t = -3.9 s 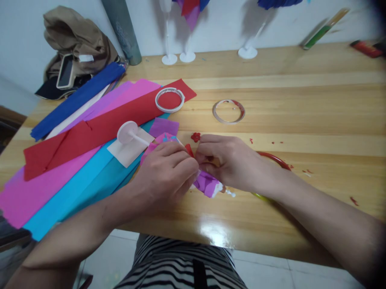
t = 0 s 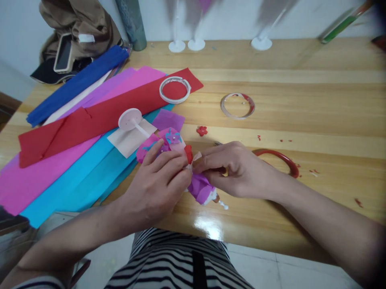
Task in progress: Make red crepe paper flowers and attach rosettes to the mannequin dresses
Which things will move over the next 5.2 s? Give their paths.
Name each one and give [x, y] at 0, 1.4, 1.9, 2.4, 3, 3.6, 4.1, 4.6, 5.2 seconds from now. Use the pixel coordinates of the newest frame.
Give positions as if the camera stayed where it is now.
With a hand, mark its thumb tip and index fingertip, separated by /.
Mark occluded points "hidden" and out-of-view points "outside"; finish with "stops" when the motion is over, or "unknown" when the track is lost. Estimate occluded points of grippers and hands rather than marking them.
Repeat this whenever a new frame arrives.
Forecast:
left hand: [186, 177]/[192, 175] [185, 177]/[190, 176] [186, 177]/[190, 176] [185, 177]/[190, 176] [185, 178]/[190, 177] [185, 177]/[188, 177] [184, 174]/[187, 176] [184, 174]/[186, 177] [185, 174]/[185, 179]

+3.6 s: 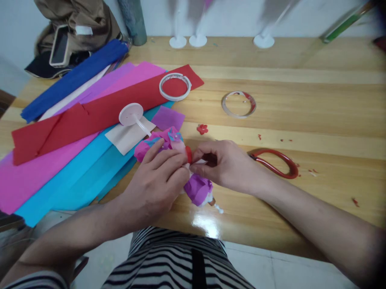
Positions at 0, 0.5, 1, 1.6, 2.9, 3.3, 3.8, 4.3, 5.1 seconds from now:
mini mannequin in purple, red and pink paper dress: [182, 160] [181, 160] [181, 160] [181, 162] [176, 166] [180, 164] [170, 124] hidden [185, 90]
left hand: [185, 175]/[188, 176] [184, 173]/[187, 175] [184, 173]/[185, 176] [185, 173]/[184, 178] [183, 174]/[187, 172] [168, 161]/[172, 161] unknown
right hand: [194, 165]/[198, 169] [202, 174]/[191, 185] [199, 172]/[190, 183] [199, 174]/[190, 183] [207, 216]/[215, 199] [216, 208]/[215, 210] unknown

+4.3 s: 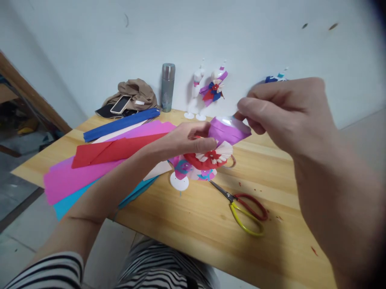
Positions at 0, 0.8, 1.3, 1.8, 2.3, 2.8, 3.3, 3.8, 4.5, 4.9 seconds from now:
mini mannequin in purple, red and pink paper dress: [206, 153] [201, 151] [202, 149] [200, 147] [231, 104] [234, 96] [227, 96] [231, 97] stops
left hand: [228, 148]/[224, 146] [212, 153]/[214, 148] [213, 142]/[208, 146] [198, 115]/[212, 133] [178, 141]/[183, 144] [190, 183]/[197, 172] [187, 184]/[196, 171] [186, 180]/[195, 170] [185, 171]/[178, 180] [185, 167]/[176, 178]
right hand: [242, 102]/[257, 126] [224, 103]/[251, 120] [223, 101]/[250, 116] [225, 99]/[235, 116] [266, 50]/[259, 65] [248, 65]/[257, 65] [245, 70]/[249, 68] [244, 64]/[251, 70] [210, 148]/[218, 158] [211, 165]/[212, 170]

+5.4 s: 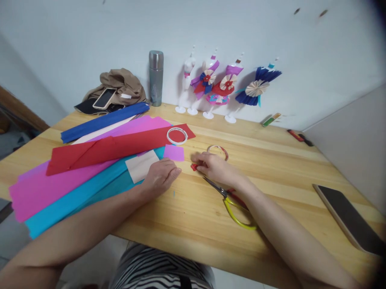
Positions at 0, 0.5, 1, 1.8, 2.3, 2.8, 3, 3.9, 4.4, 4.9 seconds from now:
red crepe paper flower: [194, 166] [194, 168] [192, 170] [186, 170] [187, 169] [186, 169] [188, 169] stops
left hand: [178, 168]/[173, 180] [180, 165]/[174, 178] [195, 170]/[195, 174] [188, 167]/[186, 176] [189, 172]/[187, 178] [189, 171]/[188, 177] [189, 171]/[189, 176] [187, 170]/[189, 177] stops
right hand: [200, 167]/[196, 168] [199, 167]/[198, 170] [191, 171]/[195, 174] [187, 175]/[188, 175] [188, 170]/[190, 173] [186, 170]/[189, 172] [188, 168]/[191, 170] [187, 170]/[190, 172] [184, 174]/[190, 171] [189, 170]/[192, 172]

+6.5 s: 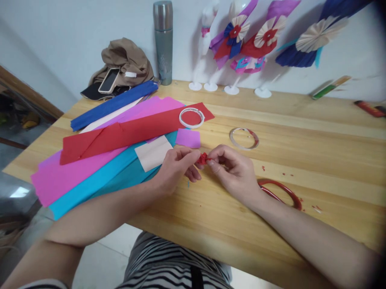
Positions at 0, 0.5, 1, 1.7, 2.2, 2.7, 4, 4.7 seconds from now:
red crepe paper flower: [203, 159] [203, 157] [204, 158] [198, 156] [189, 146] [190, 147] [199, 160] [203, 158]
small red crepe paper flower layer: hidden hidden hidden [209, 156] [207, 154] [209, 154] [204, 134] [209, 133]
left hand: [203, 153]/[203, 164] [203, 160]/[204, 165] [203, 158]/[202, 169] [198, 153]/[198, 161] [190, 144]/[187, 152] [191, 146]/[188, 153] [194, 159]/[197, 166] [189, 151]/[195, 148]
right hand: [208, 160]/[209, 165] [204, 160]/[209, 162] [204, 160]/[209, 163] [207, 158]/[212, 160] [211, 156]/[208, 160] [213, 156]/[210, 160] [201, 166]/[200, 135] [206, 160]/[204, 135]

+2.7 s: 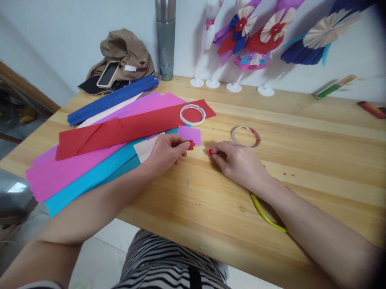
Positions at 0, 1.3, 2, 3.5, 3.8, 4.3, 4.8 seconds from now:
red crepe paper flower: [191, 144] [200, 157] [204, 156] [191, 149] [193, 150] [189, 150] hidden
small red crepe paper flower layer: [209, 152] [205, 131] [210, 131] [210, 128] [213, 127] [202, 133] [198, 135]
beige crepe paper square: [145, 149] [145, 149] [145, 149] [145, 149] [145, 149] [156, 147] [173, 148]
left hand: [192, 143]/[188, 150] [194, 157]/[196, 164] [189, 149]/[195, 146] [178, 147]/[188, 149] [182, 152]/[191, 154] [167, 151]/[164, 155] [183, 154]/[180, 158]
right hand: [214, 154]/[211, 158] [201, 164]/[201, 132] [207, 158]/[205, 132] [209, 158]/[206, 127] [211, 154]/[208, 127] [204, 162]/[198, 133] [202, 162]/[197, 132]

